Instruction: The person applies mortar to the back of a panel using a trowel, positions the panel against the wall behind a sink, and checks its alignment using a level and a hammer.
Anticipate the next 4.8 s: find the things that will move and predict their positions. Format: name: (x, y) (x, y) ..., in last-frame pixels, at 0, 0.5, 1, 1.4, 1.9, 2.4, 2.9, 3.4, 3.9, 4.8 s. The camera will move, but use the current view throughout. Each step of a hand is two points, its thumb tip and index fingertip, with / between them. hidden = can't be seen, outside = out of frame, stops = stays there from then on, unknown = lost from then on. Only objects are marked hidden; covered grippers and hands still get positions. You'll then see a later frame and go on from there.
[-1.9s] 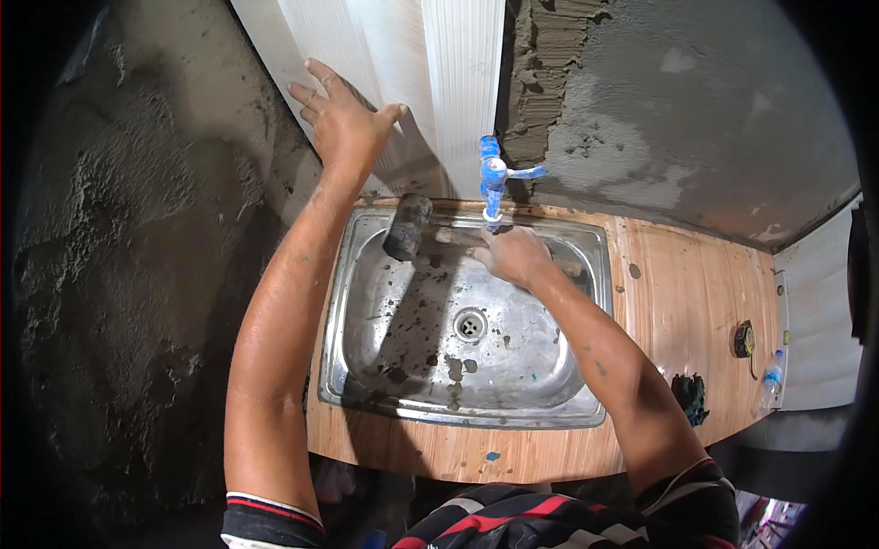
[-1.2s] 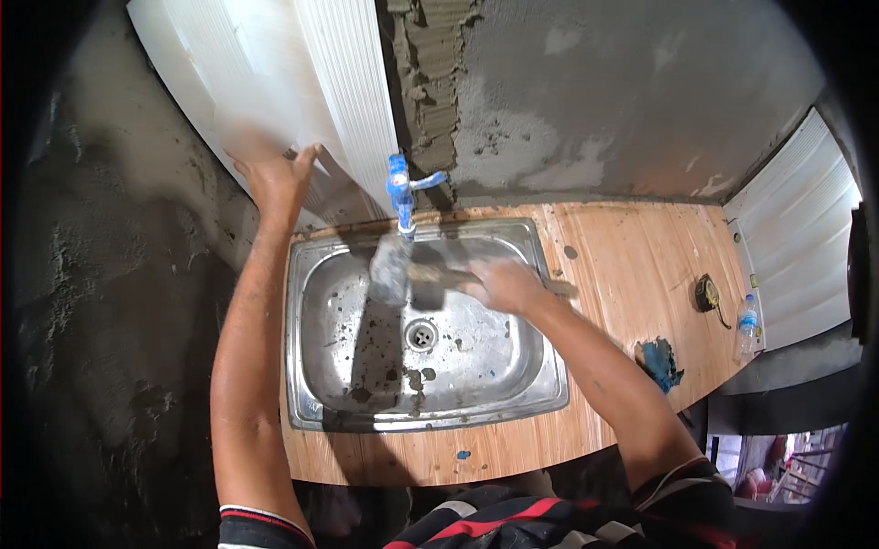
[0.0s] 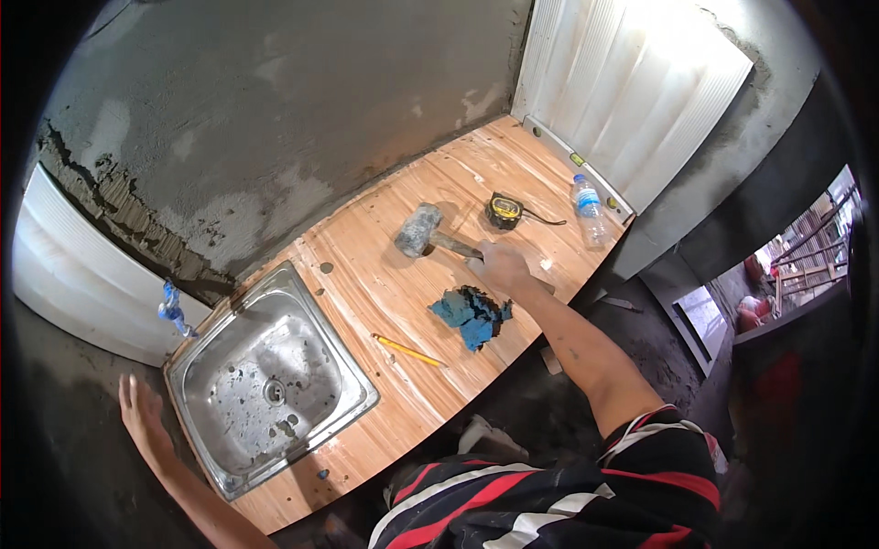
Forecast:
rubber mallet with wooden handle: (449, 243) (450, 240) (454, 239) (475, 252) stops
silver spirit level: (577, 162) (577, 162) (577, 162) (577, 162) (577, 162) (577, 162) (584, 165) (578, 165) (592, 144) (366, 335)
left hand: (131, 383)/(127, 369) (214, 484)/(209, 471) (300, 434)/(313, 397) (259, 412)/(311, 358) (365, 540)/(382, 523) (388, 483)/(381, 474) (395, 449)/(391, 447) (395, 489)/(398, 491) (430, 510)/(417, 511) (349, 388)/(334, 375)
right hand: (474, 261)/(485, 254) (472, 260)/(483, 252) (459, 240)/(457, 217) (382, 465)/(354, 413) (457, 384)/(456, 362) (596, 267)/(603, 258) (649, 206)/(650, 205) (592, 184)/(605, 183) (609, 168)/(615, 168) (379, 338)/(371, 321)

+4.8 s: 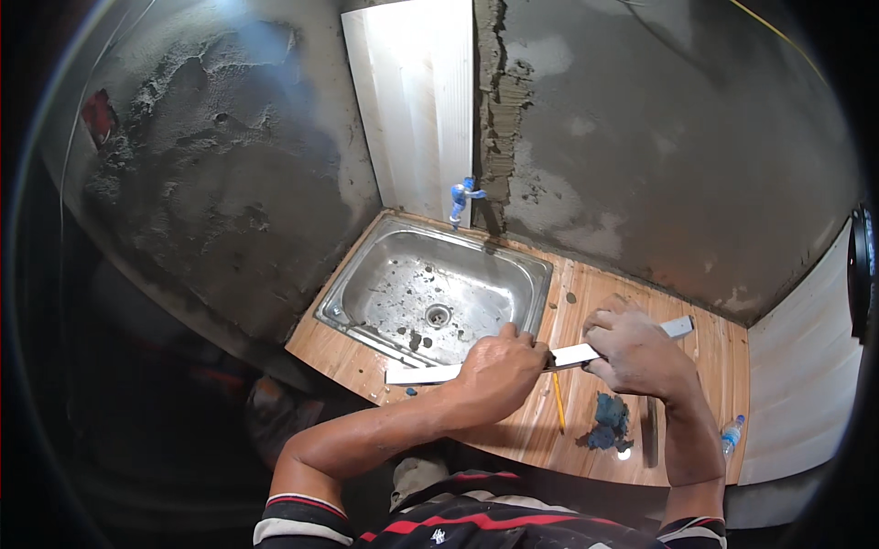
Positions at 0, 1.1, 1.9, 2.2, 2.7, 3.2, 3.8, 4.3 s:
silver spirit level: (549, 358) (343, 142) (362, 116) stops
left hand: (531, 372)/(531, 356) (359, 143)/(357, 146) (380, 117)/(372, 125) stops
right hand: (591, 367)/(596, 354) (589, 314)/(598, 301) (580, 316)/(595, 305) stops

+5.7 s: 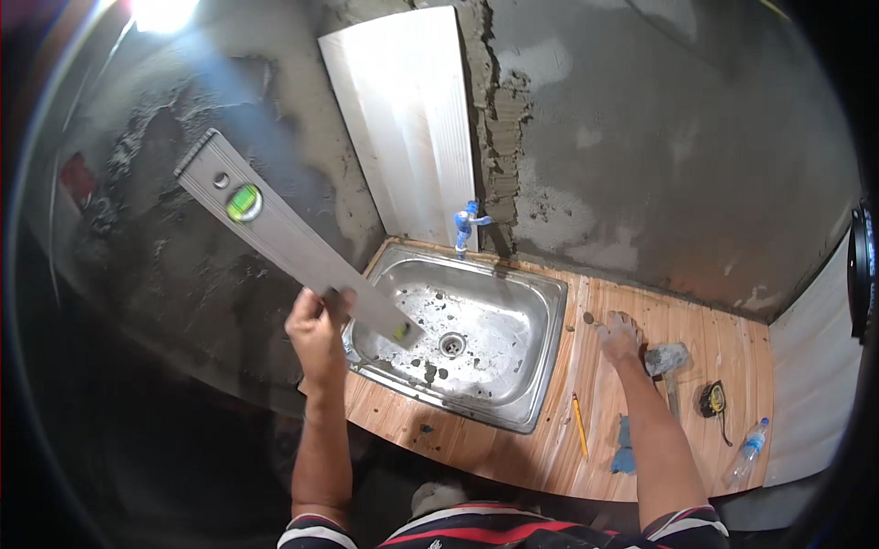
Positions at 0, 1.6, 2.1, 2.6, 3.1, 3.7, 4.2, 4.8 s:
silver spirit level: (323, 274) (733, 402) (737, 404) (745, 410) stops
small blue scrap: (426, 428) (426, 428) (426, 428) (419, 422) (518, 410) (632, 401) hidden hidden
left hand: (346, 287)/(341, 282) (422, 481)/(421, 458) (417, 474)/(413, 453) (434, 437)/(433, 432) (519, 415)/(517, 411) (566, 439)/(566, 409) (407, 407)/(409, 394) (338, 200)/(339, 194)
right hand: (600, 326)/(614, 313) (730, 407)/(733, 411) (731, 408)/(738, 411) (762, 391)/(775, 388) (687, 384)/(683, 372) (623, 406)/(625, 390) (616, 386)/(619, 375) (507, 187)/(513, 188)

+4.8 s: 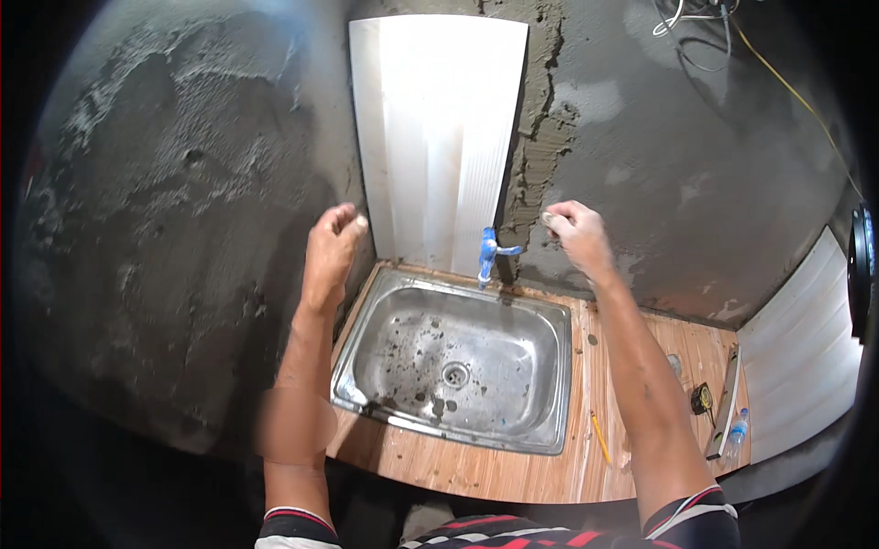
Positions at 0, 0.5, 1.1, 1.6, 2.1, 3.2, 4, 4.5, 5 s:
left hand: (362, 219)/(356, 210) (367, 24)/(339, 5) (397, 24)/(380, 13) (397, 32)/(372, 1) (389, 42)/(358, 18) (401, 20)/(363, 7) (412, 16)/(379, 16) (394, 18)/(359, 21) (371, 51)/(325, 37)
right hand: (549, 217)/(548, 218) (507, 196)/(513, 194) (500, 191)/(507, 191) (503, 192)/(508, 194) (501, 190)/(506, 193) (496, 193)/(503, 198) stops

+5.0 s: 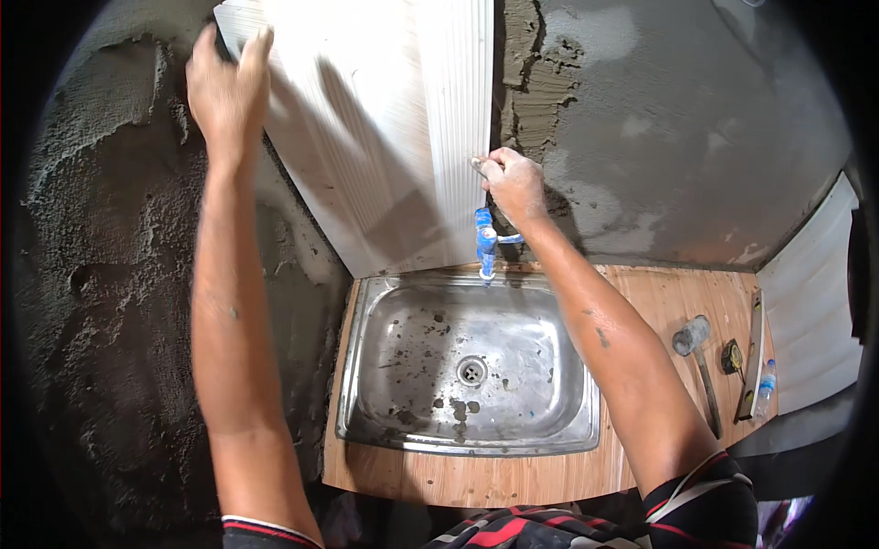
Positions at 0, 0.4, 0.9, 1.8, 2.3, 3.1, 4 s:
white ribbed tile panel with notch: (378, 117) (376, 121) (378, 117) (353, 131) (332, 159) (292, 192) (685, 451)
left hand: (270, 25)/(214, 29) (320, 214)/(302, 214) (340, 197)/(313, 202) (319, 221)/(296, 229) (313, 263)/(290, 265) (312, 364)/(282, 370) (514, 534)/outside
right hand: (484, 160)/(487, 163) (479, 159)/(488, 164) (478, 156)/(489, 161) (471, 150)/(477, 152) (462, 168)/(464, 170) (470, 244)/(472, 242) (658, 385)/(647, 372)

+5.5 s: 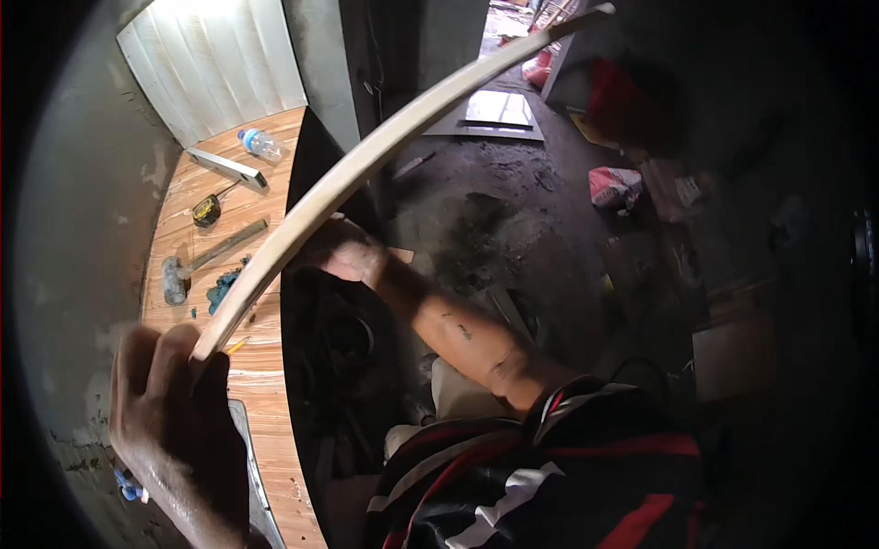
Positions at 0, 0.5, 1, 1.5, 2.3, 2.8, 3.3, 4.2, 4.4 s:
white ribbed tile panel with notch: (378, 151) (517, 189) (563, 230) (540, 293) (508, 297) (476, 242) (430, 158) (385, 168) (389, 165)
left hand: (200, 365)/(189, 346) (392, 240)/(385, 234) (502, 263)/(516, 248) (518, 305)/(523, 295) (488, 313)/(497, 300) (429, 244)/(429, 241) (442, 197)/(431, 174) (366, 182)/(367, 178) (369, 176)/(369, 174)
right hand: (310, 230)/(291, 223) (445, 209)/(441, 213) (533, 246)/(514, 236) (545, 290)/(535, 293) (610, 282)/(597, 288) (545, 244)/(539, 246) (438, 161)/(439, 166) (395, 184)/(408, 193) (423, 215)/(436, 223)

